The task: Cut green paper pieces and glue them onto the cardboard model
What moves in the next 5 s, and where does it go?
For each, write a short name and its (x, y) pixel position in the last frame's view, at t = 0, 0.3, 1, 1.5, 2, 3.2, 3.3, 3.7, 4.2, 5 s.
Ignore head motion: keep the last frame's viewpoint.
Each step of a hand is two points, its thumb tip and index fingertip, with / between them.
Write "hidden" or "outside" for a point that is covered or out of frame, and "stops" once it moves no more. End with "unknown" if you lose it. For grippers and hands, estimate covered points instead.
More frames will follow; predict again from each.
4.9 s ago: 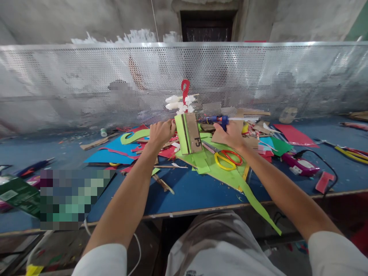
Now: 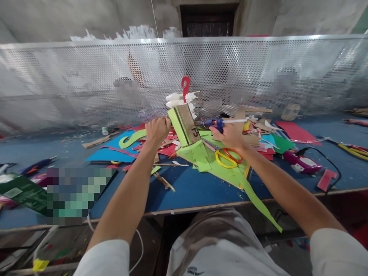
green cardboard model with hooked handle: (181, 126) (180, 126) (179, 126) (179, 125) (178, 125) (177, 124) (178, 124) (182, 128) (192, 134) (184, 130)
blue hot glue gun: (217, 123) (215, 125) (218, 124) (216, 127) (217, 127) (219, 127) (219, 127) (218, 127) (227, 118) (216, 132)
left hand: (166, 117)/(165, 123) (165, 117)/(165, 123) (164, 117)/(163, 124) (163, 117)/(163, 124) (162, 117)/(162, 124) (161, 117)/(162, 124) (162, 117)/(162, 124) (168, 118)/(167, 124) (179, 120)/(177, 125) (170, 119)/(168, 124)
right hand: (210, 128)/(217, 134) (209, 130)/(217, 134) (211, 129)/(219, 134) (208, 131)/(218, 136) (211, 131)/(218, 135) (212, 131)/(223, 134) (212, 131)/(224, 134) (211, 131)/(221, 134) (220, 121)/(224, 125) (210, 137)/(221, 137)

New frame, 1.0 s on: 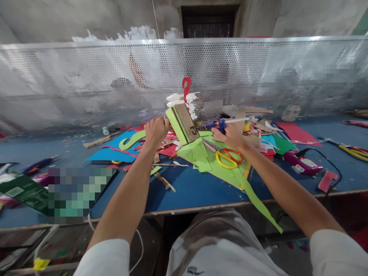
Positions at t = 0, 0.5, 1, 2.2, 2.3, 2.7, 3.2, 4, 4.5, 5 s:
green cardboard model with hooked handle: (180, 126) (180, 125) (179, 125) (178, 124) (178, 124) (183, 128) (193, 134) (184, 130) (186, 131) (187, 132)
blue hot glue gun: (219, 124) (216, 127) (218, 128) (220, 127) (220, 127) (218, 127) (228, 119) (216, 132) (223, 121) (222, 122)
left hand: (165, 118)/(164, 124) (164, 117)/(164, 124) (163, 117)/(163, 124) (162, 117)/(162, 124) (163, 117)/(163, 124) (169, 118)/(168, 124) (180, 120)/(178, 125) (171, 119)/(169, 124) (173, 120)/(170, 125) (174, 120)/(172, 125)
right hand: (212, 129)/(219, 135) (209, 132)/(218, 136) (211, 132)/(219, 135) (213, 131)/(224, 135) (213, 132)/(224, 135) (212, 132)/(222, 134) (220, 121)/(225, 125) (211, 137)/(221, 137) (216, 124)/(222, 130) (214, 127)/(224, 132)

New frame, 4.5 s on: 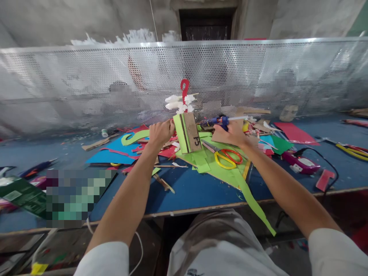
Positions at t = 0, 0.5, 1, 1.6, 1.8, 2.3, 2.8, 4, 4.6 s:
green cardboard model with hooked handle: (185, 133) (186, 133) (181, 131) (182, 131) (179, 128) (174, 125) (174, 127) (178, 130) (184, 131)
blue hot glue gun: (221, 122) (220, 123) (227, 116) (221, 132) (219, 136) (225, 126) hidden hidden (225, 134)
small green paper rectangle: (200, 162) (200, 162) (200, 162) (200, 162) (200, 162) (200, 162) (200, 162) (194, 148) (191, 129)
left hand: (171, 122)/(169, 127) (173, 122)/(171, 126) (166, 123)/(166, 129) (167, 121)/(167, 127) (164, 120)/(164, 127) (159, 119)/(161, 128) (158, 121)/(160, 129) (164, 121)/(163, 128) (168, 120)/(167, 126)

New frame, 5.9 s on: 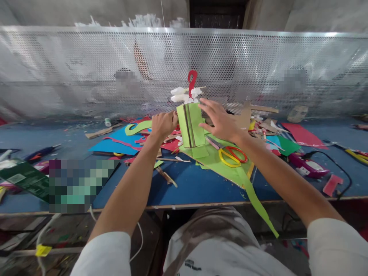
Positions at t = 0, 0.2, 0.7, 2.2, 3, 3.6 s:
green cardboard model with hooked handle: (189, 126) (190, 127) (190, 126) (192, 128) (194, 129) (199, 122)
left hand: (175, 113)/(173, 120) (176, 113)/(174, 120) (176, 112)/(175, 120) (179, 113)/(178, 121) (179, 113)/(179, 118) (189, 124)/(188, 122)
right hand: (199, 124)/(196, 105) (198, 134)/(192, 109) (197, 133)/(194, 108) (201, 140)/(194, 117) (202, 129)/(205, 109) (210, 131)/(211, 110)

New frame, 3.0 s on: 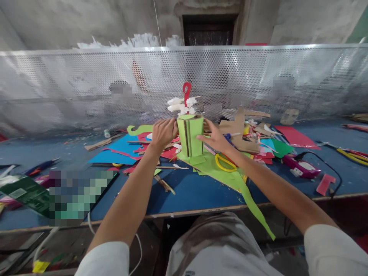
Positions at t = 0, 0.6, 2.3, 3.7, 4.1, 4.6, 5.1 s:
green cardboard model with hooked handle: (190, 136) (194, 130) (203, 137) (177, 131) (181, 132) (190, 141) (189, 136)
left hand: (175, 122)/(175, 126) (185, 131)/(184, 130) (197, 132)/(193, 127) (170, 123)/(168, 122) (174, 124)/(172, 122) (186, 131)/(185, 128) (185, 127)/(182, 121)
right hand: (197, 136)/(199, 117) (204, 138)/(204, 118) unknown

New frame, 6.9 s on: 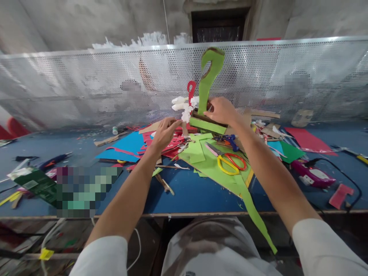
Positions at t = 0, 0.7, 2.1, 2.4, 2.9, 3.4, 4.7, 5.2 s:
green cardboard model with hooked handle: (207, 121) (201, 120) (189, 142) (184, 141) (185, 139) (186, 138) hidden hidden
narrow brown cardboard scrap: (153, 127) (180, 120) (215, 127) stops
large cut brown cardboard sheet: (246, 123) (246, 123) (246, 123) (246, 123) (246, 123) (246, 123) (252, 105) (239, 102)
left hand: (176, 127)/(182, 122) (200, 141)/(212, 139) (166, 123)/(173, 122) (175, 124)/(181, 126) (177, 124)/(186, 124) (169, 131)/(176, 126) unknown
right hand: (205, 113)/(203, 110) (198, 114)/(197, 110) (184, 132)/(181, 124) (180, 134)/(176, 125) (182, 134)/(179, 126) (187, 132)/(185, 126) (263, 95)/(265, 85) (254, 84)/(251, 82)

